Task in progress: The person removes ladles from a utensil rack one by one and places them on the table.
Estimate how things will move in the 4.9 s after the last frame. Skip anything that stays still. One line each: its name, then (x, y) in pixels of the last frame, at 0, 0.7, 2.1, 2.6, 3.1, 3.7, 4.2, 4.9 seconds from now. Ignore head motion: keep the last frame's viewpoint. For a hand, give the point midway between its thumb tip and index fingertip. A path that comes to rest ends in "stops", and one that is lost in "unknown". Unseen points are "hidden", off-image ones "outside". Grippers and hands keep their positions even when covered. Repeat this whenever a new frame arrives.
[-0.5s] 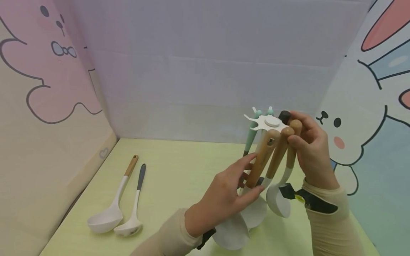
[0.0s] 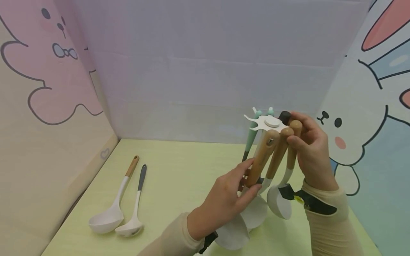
white ladle with wooden handle: (250, 187) (249, 187) (248, 185) (247, 187) (244, 190) (233, 188) (218, 184) (201, 175)
left hand: (258, 174) (258, 175) (257, 173) (257, 176) (254, 181) (242, 177) (228, 170) (208, 156)

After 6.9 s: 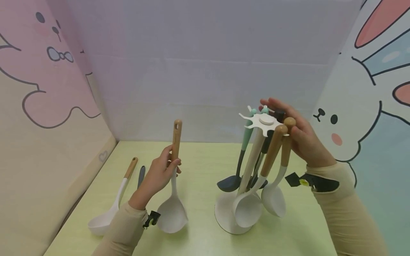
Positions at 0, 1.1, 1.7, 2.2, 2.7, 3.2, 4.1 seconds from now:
white ladle with wooden handle: (174, 179) (165, 182) (164, 186) (163, 189) (161, 191) stops
left hand: (178, 154) (168, 155) (168, 159) (167, 163) (165, 164) stops

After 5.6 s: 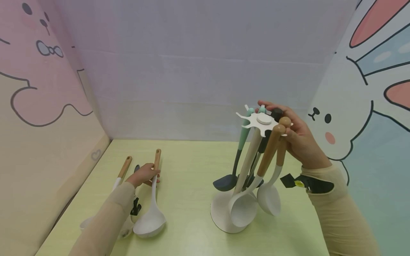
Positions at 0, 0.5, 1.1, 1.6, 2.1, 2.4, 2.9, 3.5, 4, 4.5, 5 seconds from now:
white ladle with wooden handle: (154, 195) (153, 195) (153, 197) (151, 199) (149, 200) stops
left hand: (158, 172) (158, 173) (157, 175) (156, 178) (155, 179) stops

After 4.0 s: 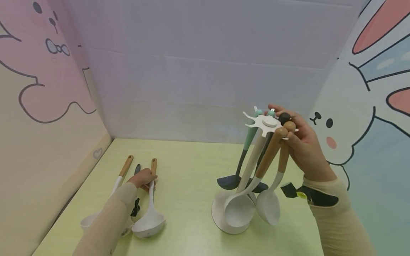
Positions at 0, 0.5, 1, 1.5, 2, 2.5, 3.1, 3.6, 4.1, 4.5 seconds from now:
white ladle with wooden handle: (257, 178) (257, 178) (257, 178) (257, 178) (257, 178) (257, 178) (257, 178) (247, 176) (245, 176) hidden
left hand: (155, 179) (154, 179) (154, 178) (152, 176) (164, 153) (206, 147) (241, 166) (248, 169) (249, 169) unknown

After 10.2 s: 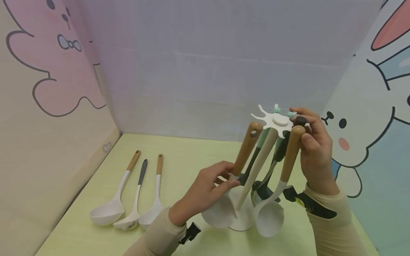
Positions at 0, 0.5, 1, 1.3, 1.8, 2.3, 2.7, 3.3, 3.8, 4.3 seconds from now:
white ladle with wooden handle: (233, 178) (221, 176) (208, 171) (199, 168) (193, 168) (190, 171) (190, 175) (188, 181) (189, 182) (189, 185)
left hand: (239, 177) (227, 173) (212, 167) (203, 161) (196, 158) (192, 159) (192, 161) (191, 166) (191, 168) (192, 171)

